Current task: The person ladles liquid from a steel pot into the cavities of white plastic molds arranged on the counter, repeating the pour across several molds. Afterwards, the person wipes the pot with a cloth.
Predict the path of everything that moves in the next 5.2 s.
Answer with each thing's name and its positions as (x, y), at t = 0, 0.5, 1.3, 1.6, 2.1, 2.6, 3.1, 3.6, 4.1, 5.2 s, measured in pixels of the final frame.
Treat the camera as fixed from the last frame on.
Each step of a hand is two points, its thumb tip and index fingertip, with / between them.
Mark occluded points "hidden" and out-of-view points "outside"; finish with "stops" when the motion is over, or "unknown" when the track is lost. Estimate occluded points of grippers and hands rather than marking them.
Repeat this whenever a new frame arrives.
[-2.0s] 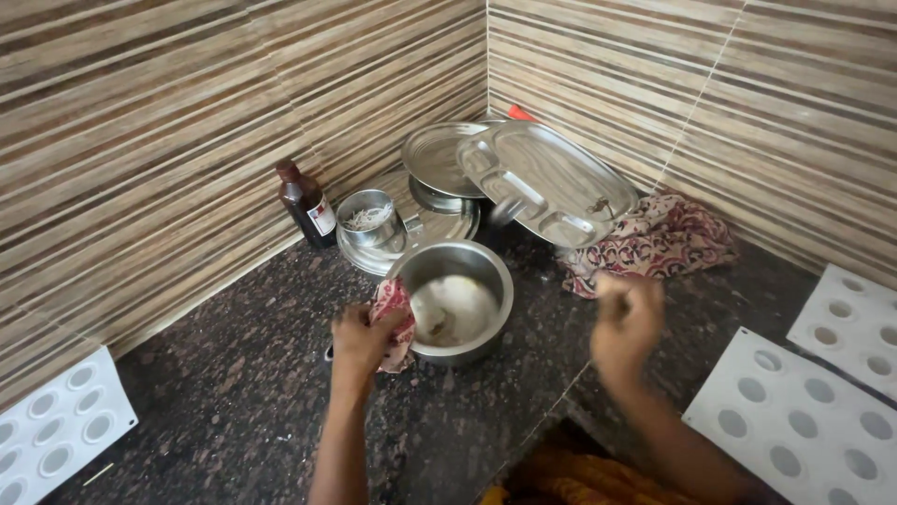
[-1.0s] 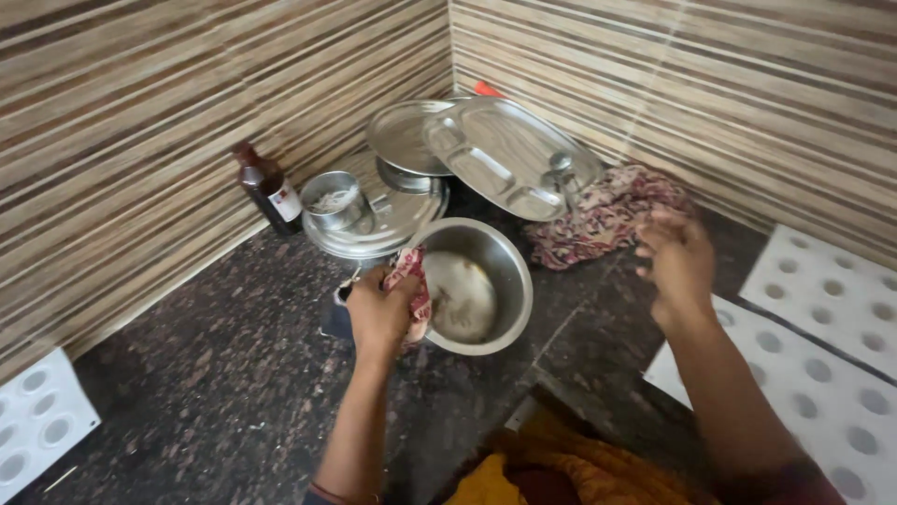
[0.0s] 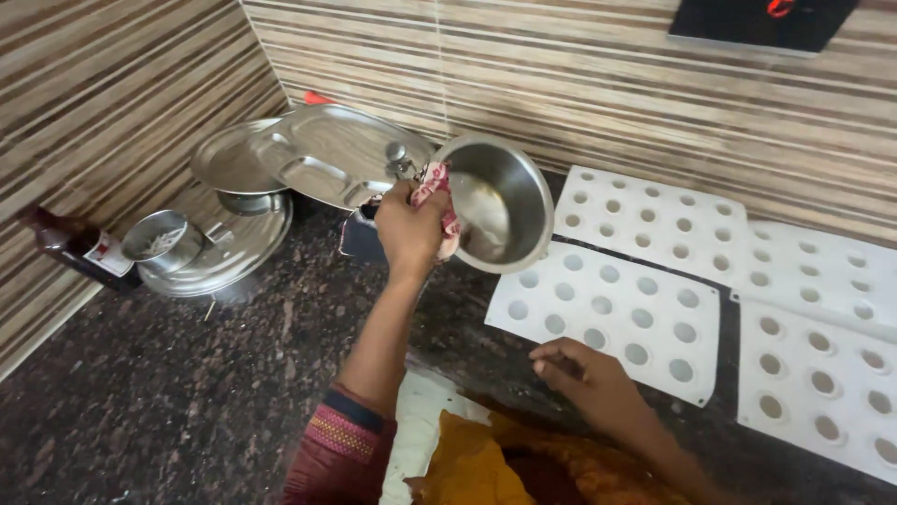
steel pot: (491, 203) (513, 202) (516, 196) (515, 196) (516, 196) (506, 201) (502, 213) (505, 214) stops
pink floral cloth with navy border: (413, 210) (426, 199) (426, 191) (427, 186) (427, 183) (409, 191) (408, 196) (410, 194) stops
left hand: (441, 195)/(427, 193) (480, 200)/(460, 189) (493, 200)/(477, 182) (496, 199)/(481, 180) (491, 198)/(478, 181) (470, 201)/(455, 185) (476, 219)/(459, 196) (480, 222)/(463, 196) stops
right hand: (540, 369)/(537, 360) (538, 401)/(534, 396) (536, 391)/(533, 390) (537, 390)/(533, 385) stops

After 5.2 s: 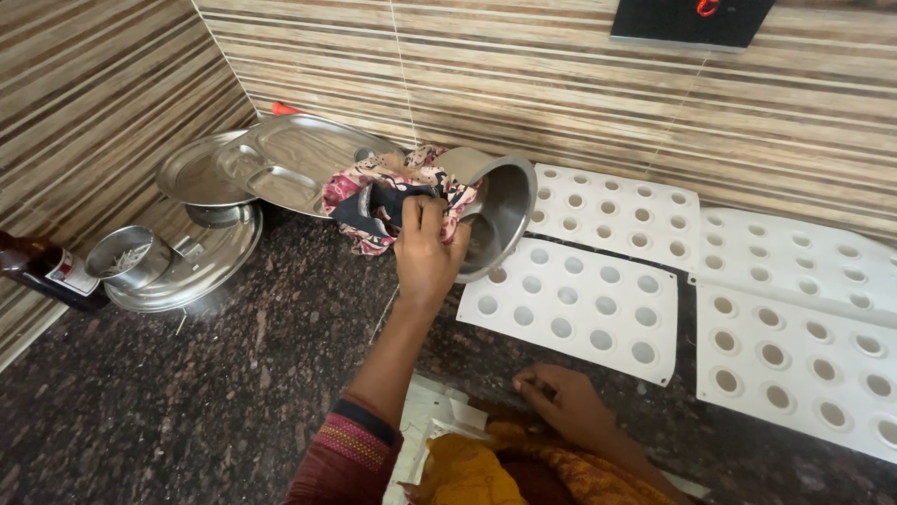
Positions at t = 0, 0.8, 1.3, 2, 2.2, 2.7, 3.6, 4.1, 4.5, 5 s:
steel pot: (488, 210) (488, 210) (485, 208) (522, 217) (527, 220) (533, 218) stops
pink floral cloth with navy border: (392, 198) (390, 195) (384, 203) (421, 203) (430, 205) (437, 202) (443, 201) (442, 199) (434, 195) (435, 195)
left hand: (461, 223)/(445, 201) (459, 222)/(442, 200) (445, 207)/(427, 196) (487, 223)/(473, 203) (494, 229)/(481, 208) (499, 231)/(487, 213) (503, 232)/(490, 214) (503, 232)/(492, 216) (495, 223)/(481, 205) (496, 223)/(483, 203)

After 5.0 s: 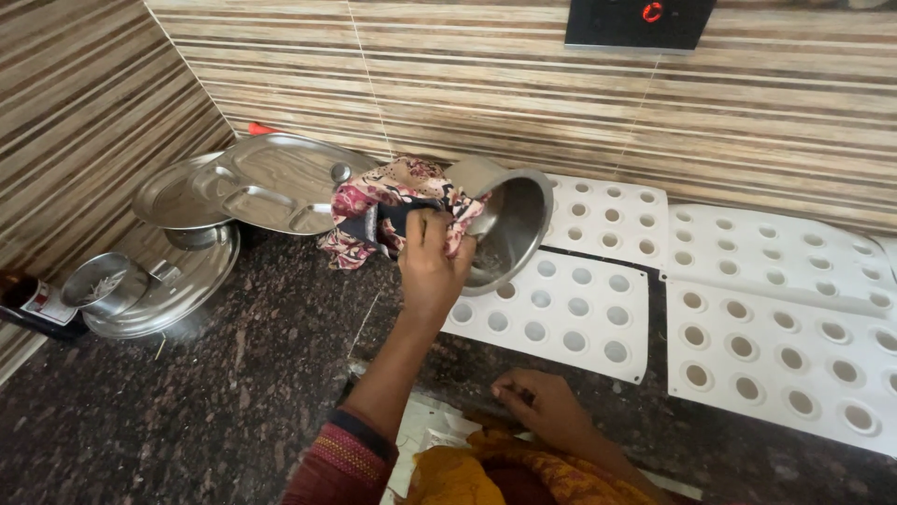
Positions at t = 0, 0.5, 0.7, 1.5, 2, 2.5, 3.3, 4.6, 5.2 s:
steel pot: (503, 224) (531, 226) (543, 232) (562, 231) (575, 236) (584, 251) (586, 260) stops
pink floral cloth with navy border: (404, 209) (432, 210) (454, 218) (469, 216) (483, 225) (498, 245) stops
left hand: (466, 233)/(451, 215) (489, 241)/(478, 219) (507, 254)/(493, 234) (529, 276)/(516, 255) (544, 292)/(532, 276) (542, 305)/(539, 295) (546, 316)/(538, 307) stops

